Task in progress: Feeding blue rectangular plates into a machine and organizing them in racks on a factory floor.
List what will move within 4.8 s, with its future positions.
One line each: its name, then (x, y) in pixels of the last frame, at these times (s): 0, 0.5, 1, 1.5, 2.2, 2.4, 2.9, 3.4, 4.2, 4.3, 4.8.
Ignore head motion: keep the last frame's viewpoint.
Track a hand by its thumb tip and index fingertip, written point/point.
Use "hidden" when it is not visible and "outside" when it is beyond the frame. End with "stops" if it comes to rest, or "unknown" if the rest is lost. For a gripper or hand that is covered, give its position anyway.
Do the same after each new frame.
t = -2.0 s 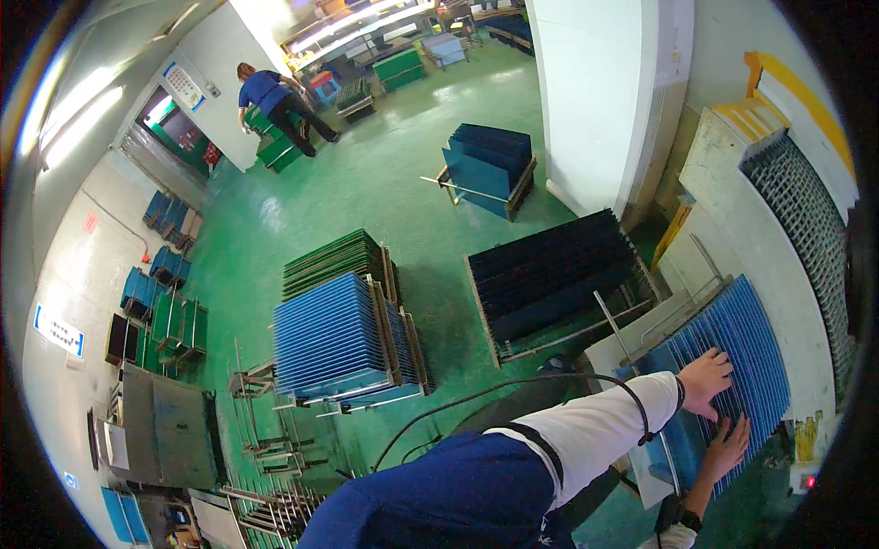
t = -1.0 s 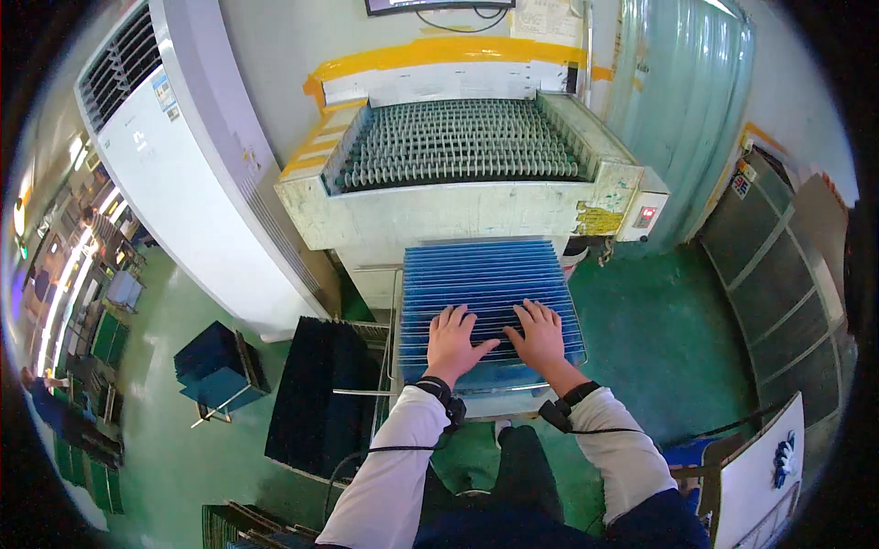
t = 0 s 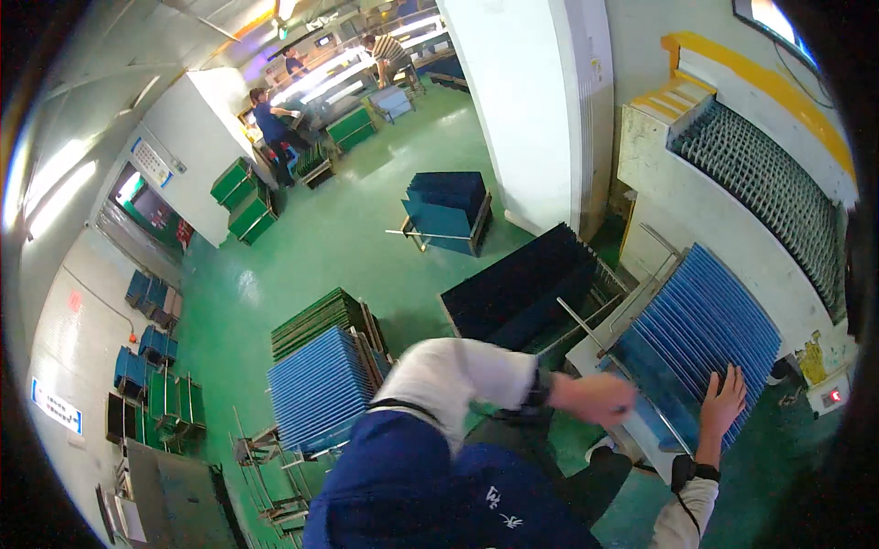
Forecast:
left hand: (616, 421)/(618, 409) (389, 496)/(391, 500) (394, 498)/(401, 501) (419, 457)/(418, 458) (624, 396)/(612, 390) (640, 395)/(623, 388) (637, 388)/(621, 386) (632, 386)/(617, 382) (630, 381)/(619, 387) (629, 376)/(626, 394) (635, 389)/(623, 389)
right hand: (718, 378)/(735, 368) (719, 377)/(734, 366) (718, 377)/(735, 367) (678, 408)/(700, 387) (682, 431)/(698, 416) (674, 455)/(688, 443) (680, 414)/(696, 396) (678, 406)/(686, 396) (672, 400)/(683, 393) (672, 402)/(684, 395) (675, 396)/(678, 398)

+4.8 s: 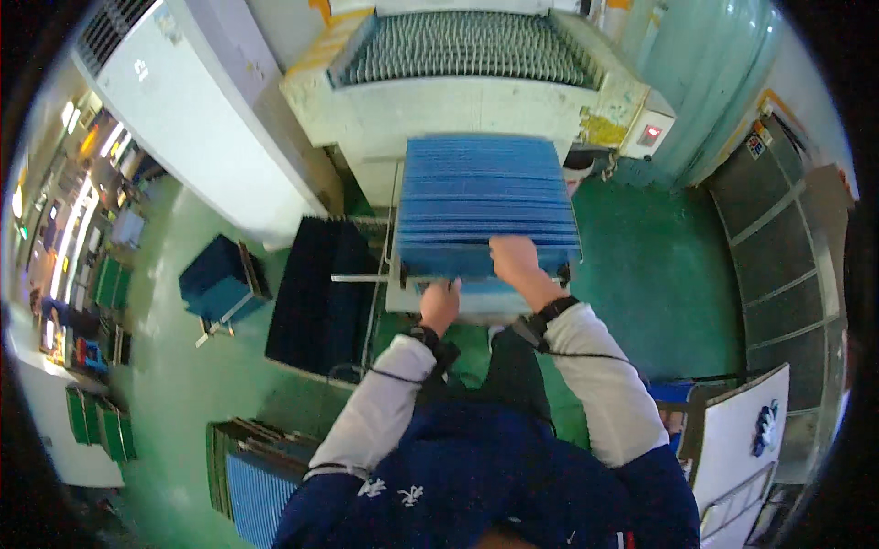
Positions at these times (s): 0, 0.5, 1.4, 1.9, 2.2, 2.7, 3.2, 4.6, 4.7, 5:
blue rectangular plate: (483, 261) (478, 220) (475, 52) (455, 46) (455, 46) (455, 46) (455, 46) (473, 33) (474, 34) (467, 26)
blue rectangular plate: hidden hidden (473, 258) (473, 258) (473, 258) (473, 258) (475, 262) (486, 193) (487, 188) (488, 143)
left hand: (460, 282)/(452, 290) (463, 282)/(458, 289) (469, 298)/(458, 313) (468, 292)/(459, 306) (472, 286)/(466, 296) (472, 283)/(467, 292) (473, 298)/(466, 309) (452, 60)/(443, 50) (452, 60)/(443, 50) (382, 44)/(384, 42)
right hand: (496, 257)/(499, 256) (528, 192)/(540, 183) (508, 73)/(506, 73) (455, 128)/(454, 139) (489, 238)/(489, 227) (492, 262)/(482, 239) (489, 260)/(488, 248) (490, 229)/(480, 208) (490, 224)/(482, 203) (515, 147)/(508, 137)

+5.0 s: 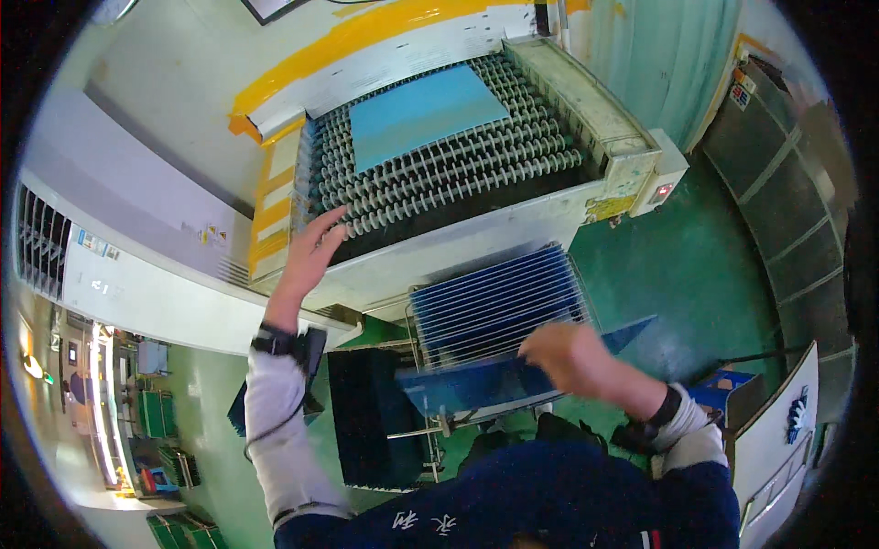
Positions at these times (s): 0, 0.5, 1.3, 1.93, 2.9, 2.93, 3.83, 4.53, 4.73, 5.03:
blue rectangular plate: (508, 377) (481, 229) (464, 189) (464, 177) (457, 145) stops
left hand: (342, 231)/(342, 213) (351, 429)/(366, 431) (433, 430)/(434, 429) (454, 422)/(446, 421) (489, 400)/(477, 406) (489, 396)/(478, 397) (509, 389)/(486, 350) (507, 392)/(479, 350) stops
right hand: (536, 362)/(527, 352) (561, 238)/(556, 226) (493, 234)/(490, 232) (484, 223)/(479, 230) (569, 276)/(563, 283) (578, 278)/(572, 285) (660, 236)/(659, 237) (652, 216)/(652, 218) stops

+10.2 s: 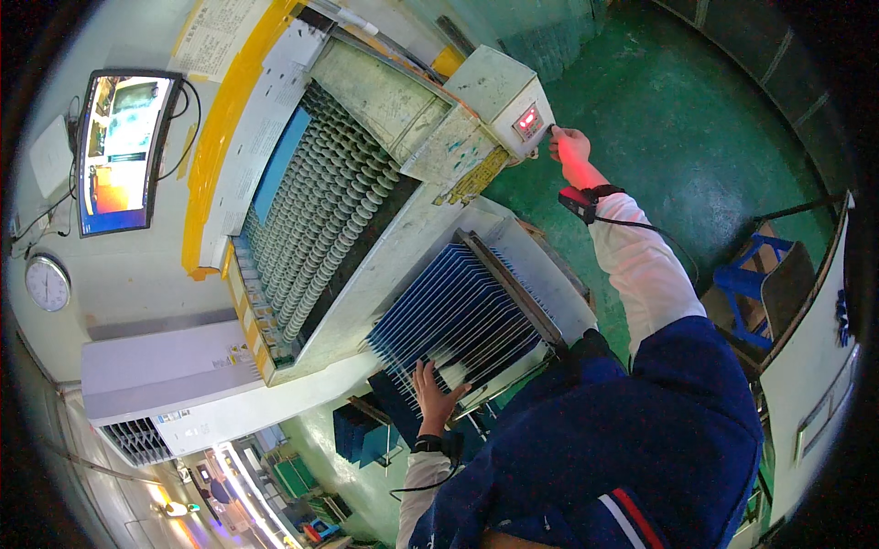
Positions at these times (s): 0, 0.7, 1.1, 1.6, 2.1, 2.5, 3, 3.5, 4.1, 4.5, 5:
blue rectangular plate: hidden hidden hidden hidden (495, 371) (495, 371) (495, 371) (491, 370) (445, 393) (349, 254) (346, 191)
left hand: (468, 386)/(431, 361) (467, 386)/(430, 361) (468, 386)/(431, 361) (471, 383)/(434, 359) (479, 380)/(440, 356) (443, 405)/(418, 396) (485, 445)/(487, 445) (496, 441)/(500, 441) (566, 457)/(567, 451) (577, 452)/(573, 450) (572, 440)/(569, 440)
right hand: (552, 125)/(553, 131) (553, 124)/(554, 131) (553, 124)/(554, 131) (523, 183)/(527, 188) (465, 319)/(468, 314) (476, 391)/(473, 377) (492, 396)/(471, 384) (506, 357)/(501, 348) (443, 372)/(443, 357) (313, 211)/(323, 193) (374, 131)/(381, 131)

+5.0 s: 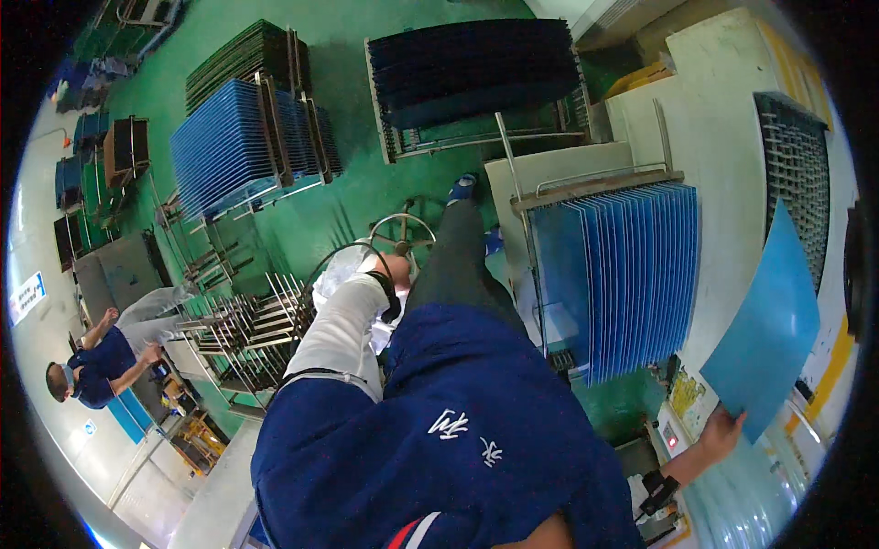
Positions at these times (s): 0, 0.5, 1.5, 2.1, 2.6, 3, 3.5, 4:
blue rectangular plate: (766, 327) (770, 307) (814, 251) stops
metal stool with white seat: (385, 261) (403, 242) (458, 260) (453, 254) hidden hidden hidden hidden
left hand: (402, 285)/(398, 276) (419, 262)/(421, 249) (375, 274)/(375, 249) (365, 259)/(369, 238) (363, 272)/(363, 247) (384, 281)/(390, 262) (370, 292)/(379, 274) (350, 274)/(363, 258)
right hand: (747, 416)/(745, 405) (743, 379)/(739, 372) (770, 294)/(764, 283) (584, 309)/(595, 291) (577, 313)/(595, 293) (573, 325)/(596, 305) (580, 308)/(593, 302) (585, 286)/(599, 287)

